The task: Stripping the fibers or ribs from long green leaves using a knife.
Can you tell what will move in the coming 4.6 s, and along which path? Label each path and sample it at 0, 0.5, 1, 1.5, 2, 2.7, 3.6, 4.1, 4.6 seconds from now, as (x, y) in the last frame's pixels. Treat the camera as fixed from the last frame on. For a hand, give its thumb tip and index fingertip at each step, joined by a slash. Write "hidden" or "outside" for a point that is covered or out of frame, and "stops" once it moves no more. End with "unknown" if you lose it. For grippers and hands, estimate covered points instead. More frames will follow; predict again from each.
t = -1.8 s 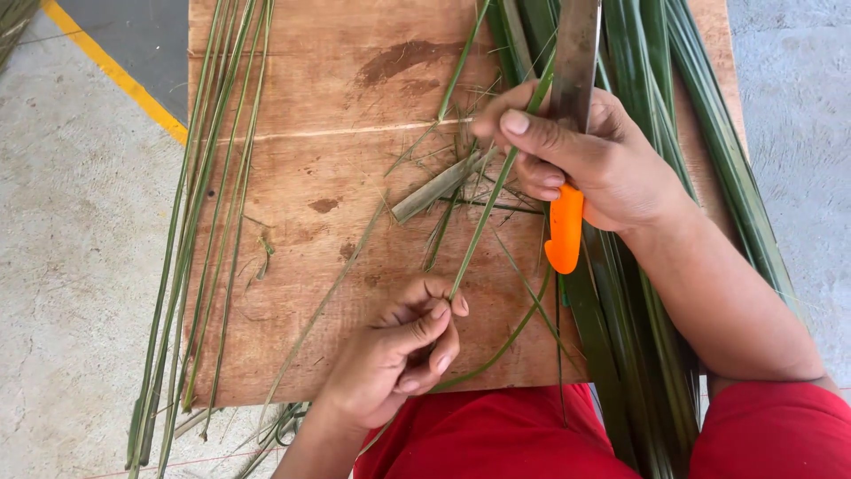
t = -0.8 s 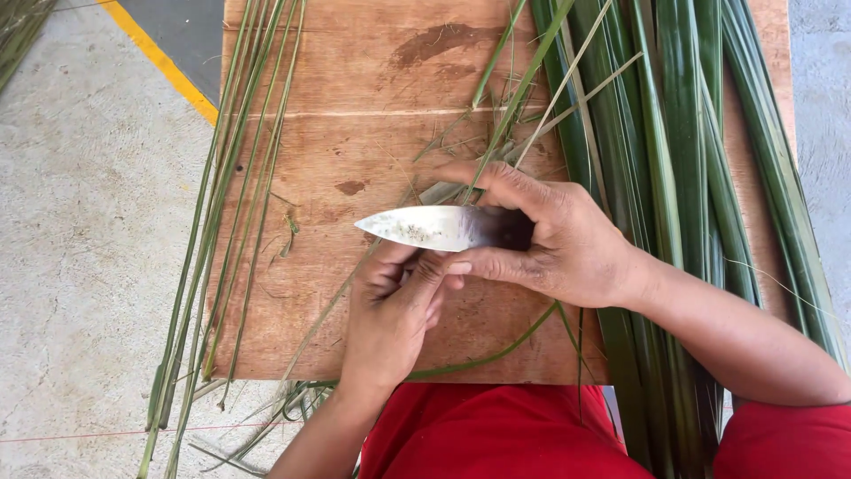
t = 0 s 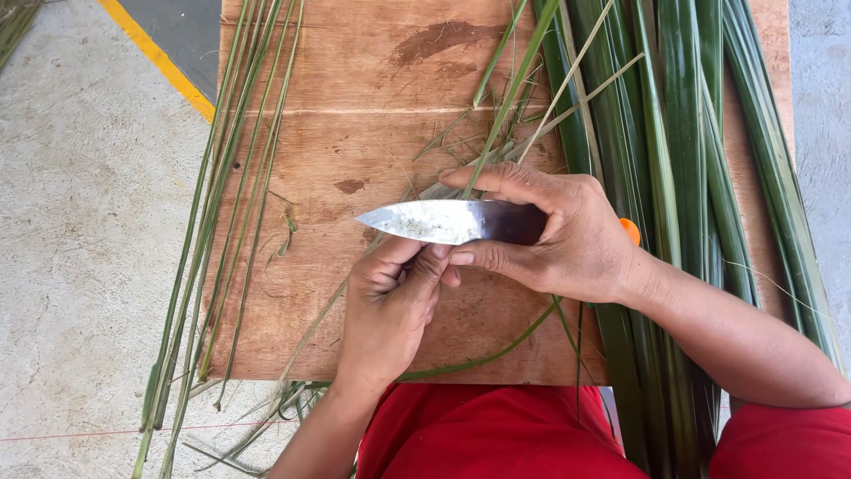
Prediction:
knife with orange handle: (492, 222) (507, 192) (493, 217) (499, 210) (500, 215) (500, 209) (501, 205) (502, 205) (542, 144)
long green leaf with rib: (487, 149) (496, 148) (499, 155) (490, 151) (499, 154) (490, 155) (491, 155) (490, 153) (497, 169)
left hand: (440, 247)/(458, 239) (447, 259)/(469, 260) (446, 253)/(458, 237) (441, 255)/(461, 249) (447, 261)/(459, 243) (444, 259)/(456, 240) (446, 267)/(462, 251) (446, 272)/(462, 254) (443, 290)/(456, 273)
right hand: (462, 264)/(450, 181) (481, 238)/(468, 153) (471, 261)/(453, 177) (479, 255)/(455, 161) (481, 254)/(457, 169) (477, 252)/(460, 171) (477, 255)/(460, 168) (478, 249)/(461, 165) (515, 188)/(510, 105)

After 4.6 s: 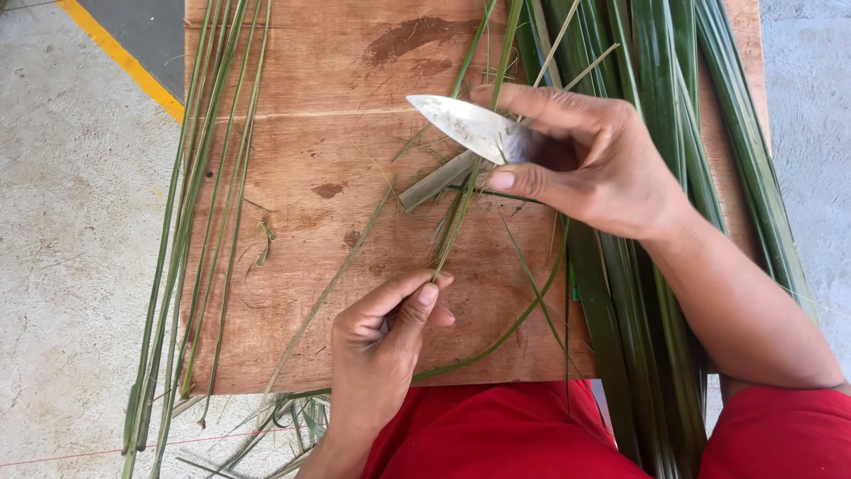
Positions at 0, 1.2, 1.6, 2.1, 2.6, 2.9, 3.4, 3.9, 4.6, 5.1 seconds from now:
knife with orange handle: (519, 144) (483, 229) (485, 224) (487, 216) (481, 227) (489, 220) (493, 236) (491, 237) (480, 238) (488, 223)
long green leaf with rib: (476, 170) (480, 166) (482, 163) (490, 159) (482, 162) (481, 157) (483, 166) (488, 162) (477, 164) (474, 158)
left hand: (429, 293)/(441, 276) (442, 286)/(467, 289) (441, 291)/(465, 306) (435, 283)/(454, 269) (442, 259)/(456, 241) (441, 267)/(465, 262) (440, 270)/(454, 262) (442, 266)/(443, 249) stops
right hand: (494, 189)/(486, 106) (471, 276)/(444, 198) (473, 271)/(447, 202) (482, 260)/(452, 211) (470, 274)/(441, 200) (480, 263)/(457, 196) (461, 283)/(437, 174) (462, 280)/(434, 185) (455, 279)/(428, 202) (454, 266)/(438, 185)

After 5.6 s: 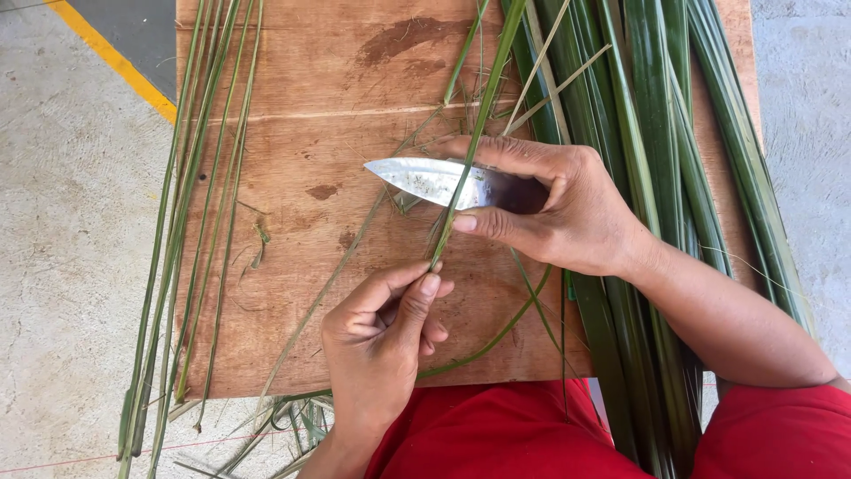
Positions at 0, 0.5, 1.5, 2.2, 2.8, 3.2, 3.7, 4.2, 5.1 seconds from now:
knife with orange handle: (492, 188) (508, 150) (508, 186) (504, 179) (537, 125) (536, 115) (558, 82) (620, 72) (506, 177)
long green leaf with rib: (471, 157) (474, 161) (484, 162) (482, 168) (504, 167) (485, 172) (457, 192) (448, 212) (479, 149)
left hand: (430, 283)/(434, 266) (415, 323)/(419, 306) (451, 272)/(457, 237) (444, 274)/(457, 249) (438, 316)/(455, 302) (385, 335)/(405, 325) (345, 381)/(365, 374) (244, 412)/(256, 403) (423, 271)/(417, 249)
right hand: (461, 228)/(451, 151) (473, 187)/(465, 115) (487, 228)/(466, 148) (481, 219)/(465, 130) (510, 167)/(507, 80) (514, 156)/(512, 72) (527, 115)/(531, 32) (595, 27)/(600, 20) (480, 215)/(457, 122)

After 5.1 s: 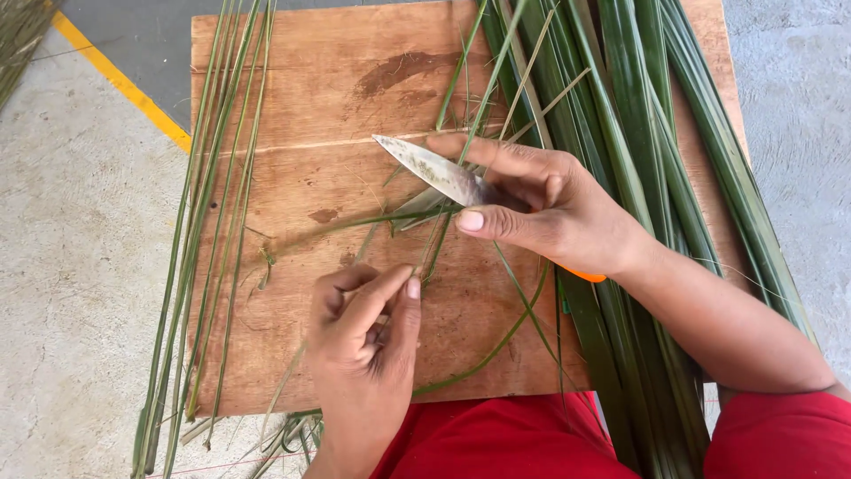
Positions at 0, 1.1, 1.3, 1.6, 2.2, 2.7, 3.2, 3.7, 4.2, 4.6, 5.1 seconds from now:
knife with orange handle: (485, 197) (469, 250) (471, 248) (474, 234) (501, 175) (535, 120) (488, 213) (504, 195) (548, 152) (500, 222) (496, 205)
long green leaf with rib: (459, 173) (449, 192) (452, 191) (451, 179) (471, 201) (489, 228) (467, 177) (485, 170) (510, 186) (481, 184) (479, 181)
left hand: (414, 289)/(407, 268) (427, 274)/(440, 273) (429, 275)/(441, 272) (433, 278)/(442, 263) (445, 314)/(455, 296) (419, 380)/(433, 367) (411, 282)/(439, 289) (435, 293)/(457, 309) (438, 318)/(457, 329) (430, 292)/(450, 289) (452, 287)/(465, 278)
right hand: (463, 234)/(438, 149) (446, 294)/(416, 202) (450, 290)/(421, 205) (449, 278)/(425, 190) (477, 211)/(456, 133) (518, 143)/(508, 83) (479, 252)/(448, 145) (485, 235)/(469, 164) (527, 174)/(510, 92) (487, 264)/(453, 175) (481, 249)/(459, 181)

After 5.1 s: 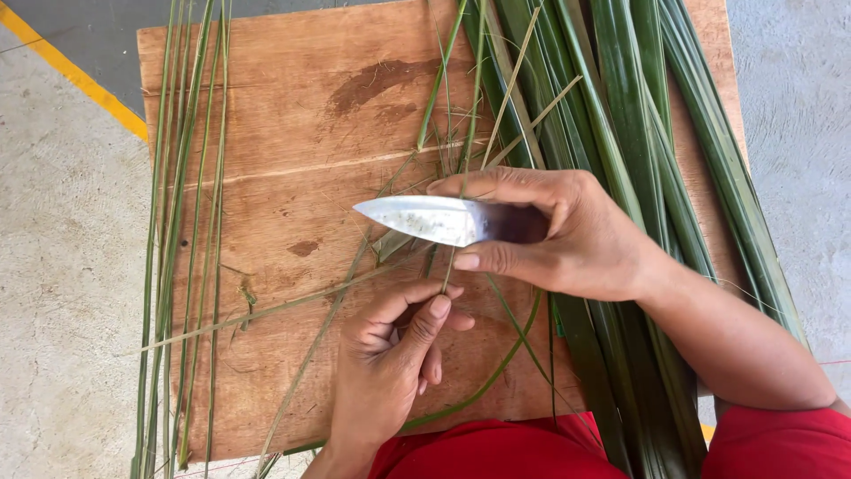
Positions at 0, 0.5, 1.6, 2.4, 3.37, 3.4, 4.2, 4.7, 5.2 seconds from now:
knife with orange handle: (481, 221) (496, 207) (511, 200) (521, 205) (509, 213) (517, 210) (514, 226) (530, 182) (564, 134)
long green leaf with rib: (463, 189) (475, 175) (480, 186) (491, 185) (502, 169) (507, 165) (493, 182) (499, 196) (521, 202)
left hand: (438, 304)/(452, 291) (436, 315)/(448, 296) (436, 329)/(450, 315) (457, 319)/(468, 291) (473, 259)/(489, 250) (474, 259)/(490, 245) (467, 268)/(485, 268) (478, 301)/(497, 288) (477, 347)/(493, 346)
right hand: (466, 272)/(439, 194) (474, 250)/(453, 174) (496, 249)/(462, 151) (513, 238)/(478, 170) (501, 264)/(471, 183) (506, 258)/(477, 175) (497, 271)/(468, 177) (509, 229)/(487, 135) (543, 162)/(529, 83)

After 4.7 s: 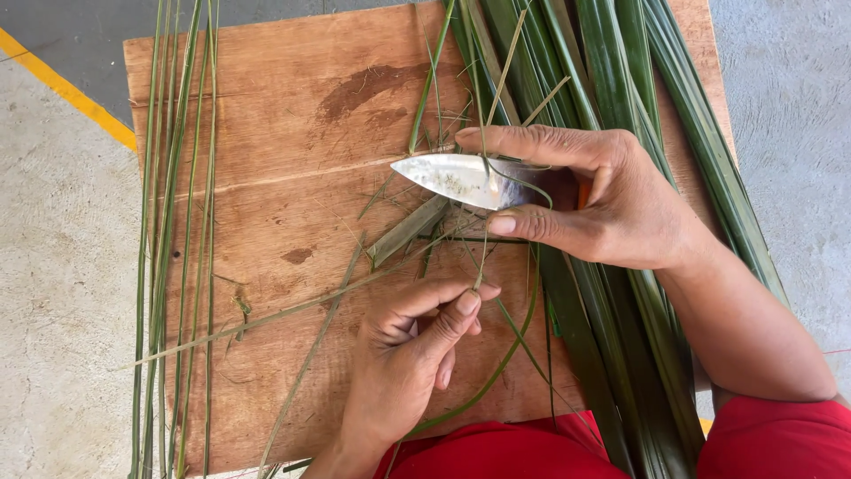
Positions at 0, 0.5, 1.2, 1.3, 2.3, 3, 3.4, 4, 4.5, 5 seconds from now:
knife with orange handle: (516, 185) (549, 136) (586, 92) (588, 78) (536, 171) (741, 45) (558, 170) (570, 126) (533, 163) (522, 156)
long green leaf with rib: (487, 200) (509, 204) (450, 239) (399, 213) (444, 261) (470, 206) (498, 200) (465, 216) (449, 220) (382, 187)
left hand: (469, 304)/(488, 290) (470, 350)/(486, 348) (353, 407)/(367, 394) (337, 409)/(353, 394) outside/(400, 68) (370, 364)/(396, 360) (472, 257)/(501, 255) (423, 297)/(462, 295) (435, 283)/(453, 271) (388, 200)/(396, 168)
right hand: (497, 232)/(471, 139) (528, 164)/(513, 86) (553, 101)/(542, 30) (550, 92)/(554, 3) (481, 185)/(472, 194) outside (509, 156)/(488, 161) (539, 31)/(539, 48) (474, 133)/(467, 147) (449, 100)/(426, 96)

